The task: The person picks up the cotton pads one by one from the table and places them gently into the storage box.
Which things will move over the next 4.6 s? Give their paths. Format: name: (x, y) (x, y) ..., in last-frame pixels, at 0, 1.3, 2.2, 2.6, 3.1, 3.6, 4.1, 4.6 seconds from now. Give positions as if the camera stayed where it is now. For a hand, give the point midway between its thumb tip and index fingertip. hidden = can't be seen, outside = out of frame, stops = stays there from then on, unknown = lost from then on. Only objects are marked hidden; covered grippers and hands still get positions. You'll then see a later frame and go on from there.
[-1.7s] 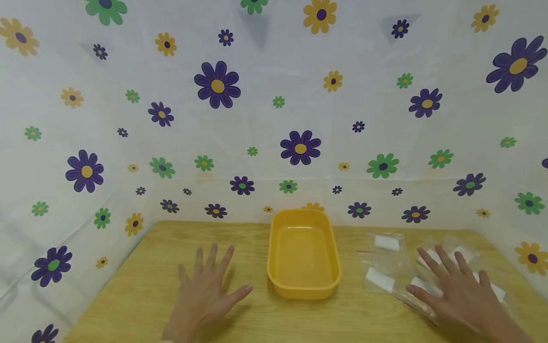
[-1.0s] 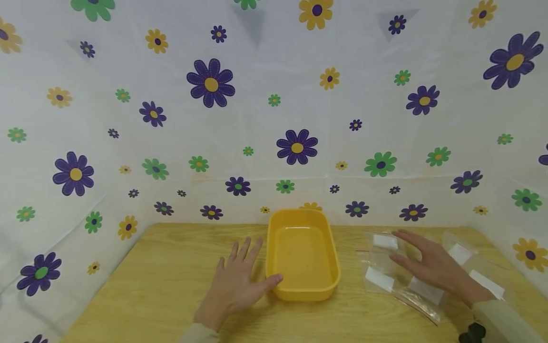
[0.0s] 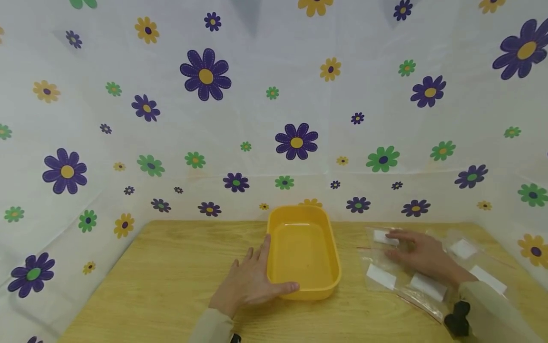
cotton pad in small clear zip bag: (384, 241) (380, 244) (368, 239) (347, 240) (326, 238) (313, 239) (306, 244) (304, 247)
right hand: (382, 242) (380, 244) (368, 237) (349, 237) (329, 238) (317, 240) (310, 245) (308, 247)

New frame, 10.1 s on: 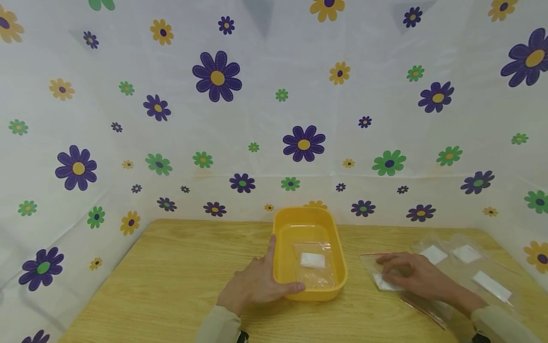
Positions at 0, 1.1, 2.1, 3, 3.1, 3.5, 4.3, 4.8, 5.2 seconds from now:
cotton pad in small clear zip bag: (380, 274) (371, 246) (332, 231) (311, 234) (311, 234) (309, 248) (311, 253) stops
right hand: (380, 273) (370, 246) (332, 232) (313, 235) (312, 235) (310, 238) (320, 235) (332, 232) (345, 235)

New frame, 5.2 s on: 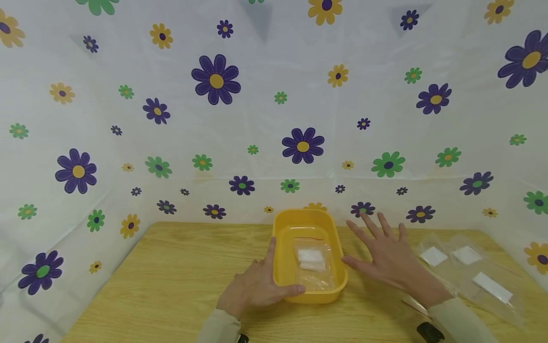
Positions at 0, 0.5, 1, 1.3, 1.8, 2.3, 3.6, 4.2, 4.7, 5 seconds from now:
cotton pad in larger clear zip bag: (492, 289) (492, 289) (492, 289) (492, 289) (492, 289) (492, 289) (490, 284) (488, 283) (482, 276) (473, 270)
right hand: (345, 237) (363, 240) (383, 246) (398, 251) (424, 254) (457, 254) (473, 273) (478, 275) (471, 266) (460, 260)

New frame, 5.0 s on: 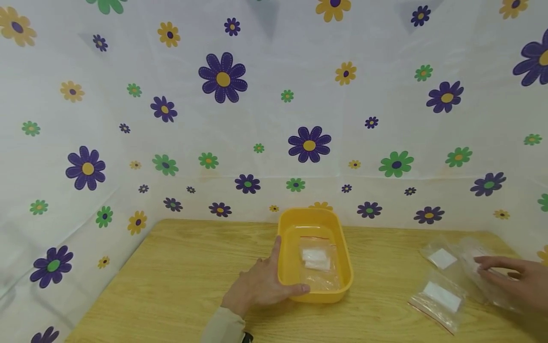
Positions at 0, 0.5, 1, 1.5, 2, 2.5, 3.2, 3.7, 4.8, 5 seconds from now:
cotton pad in larger clear zip bag: (484, 273) (461, 269) (441, 267) (410, 259) (377, 257) (355, 250) (331, 241) (318, 240) (316, 259) (316, 259)
right hand: (469, 262) (446, 262) (421, 252) (393, 250) (363, 248) (346, 245) (325, 238) (313, 236) (309, 248) (312, 257)

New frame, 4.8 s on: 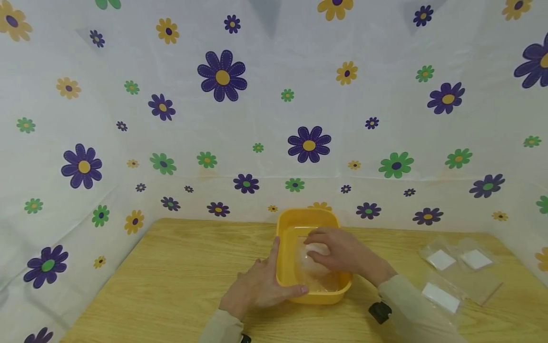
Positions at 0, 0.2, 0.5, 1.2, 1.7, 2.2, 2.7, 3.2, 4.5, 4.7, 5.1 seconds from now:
right hand: (308, 249) (311, 258) (312, 267) (320, 248) (341, 234) (362, 234) (384, 239) (405, 251) (426, 296) (429, 298) (432, 298)

